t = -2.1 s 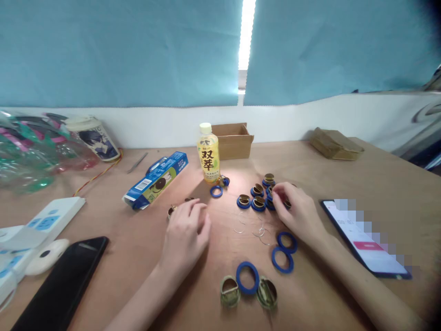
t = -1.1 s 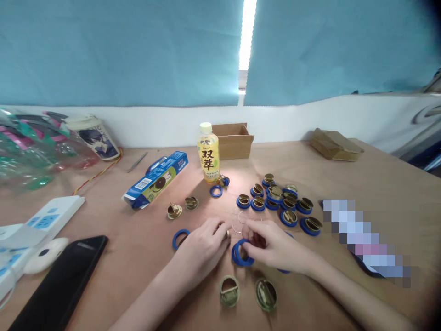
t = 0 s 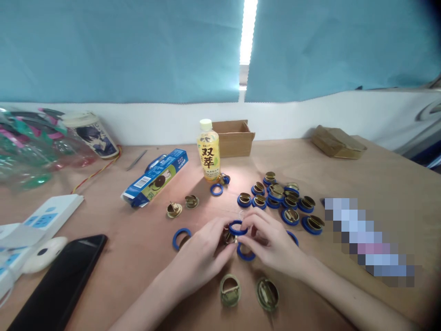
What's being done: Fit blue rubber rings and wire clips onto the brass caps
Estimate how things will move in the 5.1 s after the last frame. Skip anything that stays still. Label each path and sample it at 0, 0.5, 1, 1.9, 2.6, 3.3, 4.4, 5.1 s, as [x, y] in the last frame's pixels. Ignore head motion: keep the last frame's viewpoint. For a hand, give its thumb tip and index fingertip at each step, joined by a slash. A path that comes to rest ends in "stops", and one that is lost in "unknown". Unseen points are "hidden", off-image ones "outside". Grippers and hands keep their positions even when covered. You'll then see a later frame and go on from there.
brass cap: [229, 236] [231, 233] [231, 234] [233, 231] [233, 235] [234, 232] [236, 229] [235, 234]
blue rubber ring: [238, 227] [232, 233] [231, 234] [235, 230] [233, 239] [234, 230] [236, 226] [235, 230]
left hand: [232, 243]/[241, 226] [231, 247]/[239, 229] [231, 246]/[241, 230] [230, 235]/[237, 230] [226, 233]/[233, 233] [219, 234]/[236, 231] [229, 229]/[233, 220] [227, 231]/[233, 224]
right hand: [241, 238]/[243, 236] [237, 244]/[239, 245] [237, 245]/[238, 246] [238, 243]/[237, 244] [239, 243]/[235, 233] [240, 237]/[232, 223] [243, 224]/[234, 219] [241, 230]/[233, 226]

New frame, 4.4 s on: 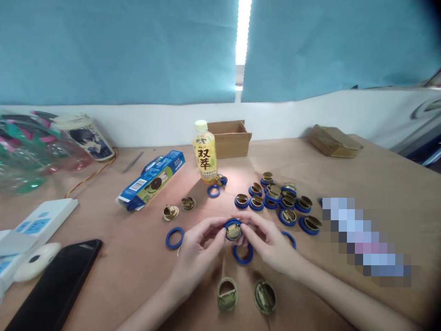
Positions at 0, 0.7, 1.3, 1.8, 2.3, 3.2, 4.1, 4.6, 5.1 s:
brass cap: [233, 232] [232, 236] [233, 237] [233, 239] [234, 238] [234, 239] [236, 242] stops
blue rubber ring: [233, 228] [232, 232] [233, 234] [233, 236] [234, 235] [234, 235] [236, 240] stops
left hand: [225, 231]/[230, 222] [224, 233]/[230, 227] [227, 232]/[232, 225] [225, 233]/[231, 230] [226, 232]/[231, 230] [227, 233]/[231, 231] [229, 238]/[232, 234] stops
right hand: [240, 227]/[231, 221] [238, 232]/[230, 228] [240, 231]/[230, 229] [240, 234]/[231, 231] [241, 232]/[231, 230] [240, 231]/[232, 230] [242, 233]/[232, 233] stops

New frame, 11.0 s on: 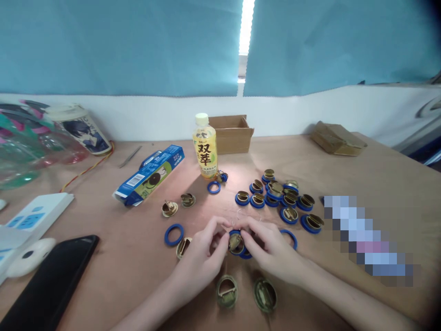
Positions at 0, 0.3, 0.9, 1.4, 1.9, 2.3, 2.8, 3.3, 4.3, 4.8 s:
brass cap: [236, 244] [236, 243] [235, 243] [236, 246] [237, 246] [236, 245] [231, 241] [228, 231] [229, 231] [234, 227]
blue rubber ring: [236, 242] [236, 242] [236, 242] [236, 245] [237, 244] [236, 243] [232, 230] [230, 228] [229, 226] [234, 229]
left hand: [229, 235]/[232, 231] [230, 235]/[233, 231] [229, 235]/[232, 231] [230, 240]/[238, 232] [231, 239]/[241, 237] [230, 237]/[238, 240] [225, 231]/[230, 238] [225, 224]/[226, 227] [224, 222]/[231, 224] [236, 239]/[229, 219]
right hand: [241, 235]/[230, 235] [242, 235]/[232, 236] [242, 235]/[231, 235] [242, 236]/[231, 237] [241, 236]/[230, 236] [242, 234]/[232, 237] [241, 232]/[237, 234] [240, 237]/[238, 245] [241, 235]/[235, 238] [245, 238]/[232, 232]

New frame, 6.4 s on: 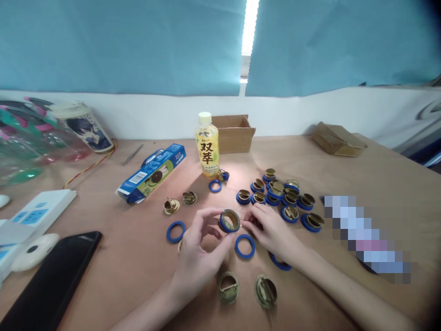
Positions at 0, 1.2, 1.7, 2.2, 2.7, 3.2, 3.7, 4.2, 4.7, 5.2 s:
brass cap: [229, 221] [232, 223] [236, 229] [241, 236] [242, 241] [238, 234] [234, 226] [231, 224] [236, 227] [235, 226]
blue rubber ring: [229, 222] [232, 226] [236, 232] [241, 240] [242, 244] [238, 238] [234, 229] [231, 225] [236, 230] [235, 229]
thin wire clip: [243, 222] [243, 218] [244, 220] [245, 222] [245, 224] [245, 222] [246, 227] [241, 234] stops
left hand: [231, 231]/[222, 214] [232, 236]/[225, 217] [235, 243]/[231, 221] [237, 251]/[235, 228] [239, 255]/[238, 231] [235, 247]/[232, 226] [231, 236]/[228, 217] [227, 229]/[228, 216] [235, 235]/[234, 223] [233, 234]/[232, 221]
right hand: [245, 220]/[249, 225] [245, 222]/[249, 233] [246, 224]/[248, 232] [245, 228]/[249, 237] [245, 229]/[249, 239] [248, 228]/[249, 238] [246, 233]/[250, 244] [245, 232]/[246, 242] [244, 234]/[249, 244] [242, 235]/[242, 244]

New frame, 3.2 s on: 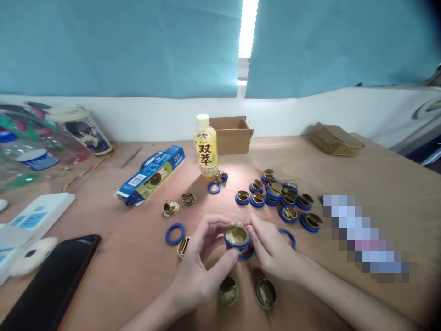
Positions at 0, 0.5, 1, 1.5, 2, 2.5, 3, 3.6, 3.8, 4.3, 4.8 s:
brass cap: [236, 235] [232, 227] [229, 225] [234, 229] [233, 228] [229, 225] [231, 227] [232, 228] [232, 228] [223, 224] [232, 231]
blue rubber ring: [236, 239] [232, 231] [229, 227] [234, 232] [233, 230] [229, 227] [231, 230] [232, 231] [232, 231] [223, 225] [230, 232]
thin wire clip: [244, 223] [244, 228] [240, 235] [242, 237] [239, 237] [234, 240] [236, 239] [235, 242] [237, 241] [242, 220] [239, 228]
left hand: [234, 249]/[231, 228] [229, 237]/[226, 219] [225, 231]/[226, 217] [233, 237]/[232, 224] [231, 235]/[231, 222] [228, 231]/[226, 219] [227, 235]/[227, 220] [232, 237]/[226, 221] [235, 240]/[225, 221] [231, 235]/[218, 216] [231, 241]/[230, 223]
right hand: [247, 230]/[248, 239] [245, 234]/[249, 246] [244, 234]/[245, 243] [243, 235]/[248, 245] [240, 236]/[241, 246] [234, 237]/[230, 245] [236, 239]/[232, 246] [237, 250]/[237, 246] [236, 255]/[238, 251] [248, 224]/[251, 229] [245, 233]/[246, 236]

